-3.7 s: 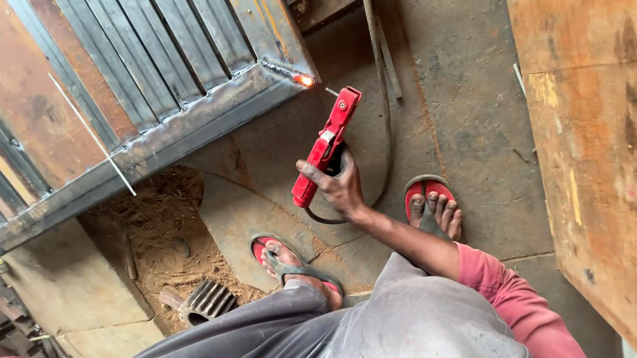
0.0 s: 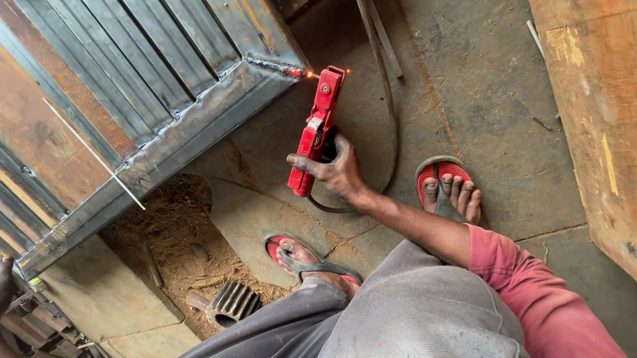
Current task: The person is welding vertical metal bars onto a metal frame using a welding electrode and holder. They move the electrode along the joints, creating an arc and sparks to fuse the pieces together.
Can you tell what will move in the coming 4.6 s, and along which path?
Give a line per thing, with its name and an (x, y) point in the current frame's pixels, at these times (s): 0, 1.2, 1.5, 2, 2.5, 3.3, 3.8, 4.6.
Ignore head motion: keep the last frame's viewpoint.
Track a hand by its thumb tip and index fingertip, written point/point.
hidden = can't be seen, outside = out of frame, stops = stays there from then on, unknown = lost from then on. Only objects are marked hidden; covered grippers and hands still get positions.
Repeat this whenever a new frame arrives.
short electrode stub: (315, 76) (315, 74) (321, 74) (331, 73) (320, 78) (323, 75) hidden hidden
left hand: (11, 248)/(34, 266) (7, 248)/(19, 272) (7, 247)/(22, 262) (8, 247)/(23, 267) (8, 247)/(25, 262) (9, 252)/(24, 264) (11, 255)/(26, 269) (12, 261)/(19, 267)
right hand: (293, 166)/(307, 140) (292, 162)/(309, 138) (293, 162)/(308, 135) (299, 157)/(318, 135) (296, 165)/(314, 141) (299, 160)/(312, 143) (295, 163)/(308, 140) (295, 157)/(309, 119)

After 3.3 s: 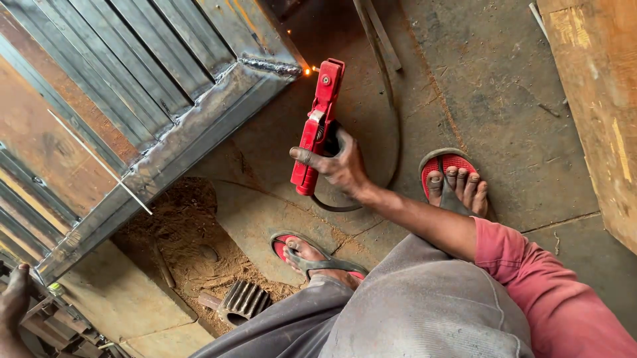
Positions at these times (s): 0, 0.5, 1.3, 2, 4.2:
red electrode holder: (317, 125) (313, 127) (309, 131) (324, 127) (337, 119)
right hand: (296, 156)/(308, 138) (292, 159)/(305, 136) (292, 153)/(305, 115) (303, 155)/(316, 142) (336, 140)/(330, 122)

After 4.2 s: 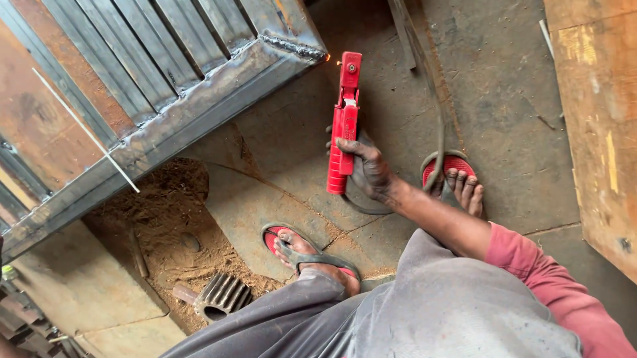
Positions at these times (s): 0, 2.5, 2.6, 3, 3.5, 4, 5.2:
red electrode holder: (344, 121) (363, 120) (376, 112) (372, 91) (392, 108) (360, 100) (371, 118)
long welding electrode rod: (86, 130) (86, 130) (86, 130) (86, 130) (100, 206) (95, 172) (180, 190)
short electrode stub: (338, 63) hidden hidden hidden (234, 131) stops
right hand: (342, 142)/(336, 124) (383, 158)/(371, 97) (391, 148)/(383, 92) (377, 117)/(391, 77) (395, 141)/(409, 114) (353, 155)/(367, 97) (362, 175)/(375, 108)

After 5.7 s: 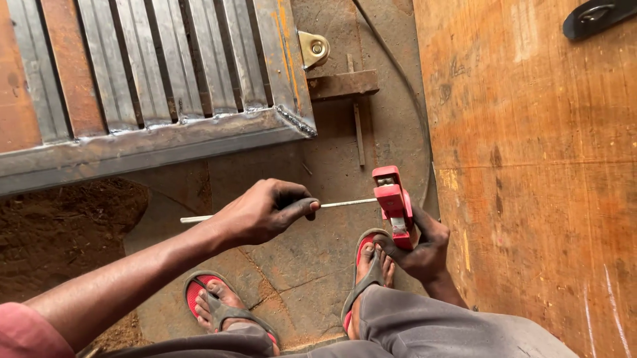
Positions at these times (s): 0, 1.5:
long welding electrode rod: (287, 210) (278, 198)

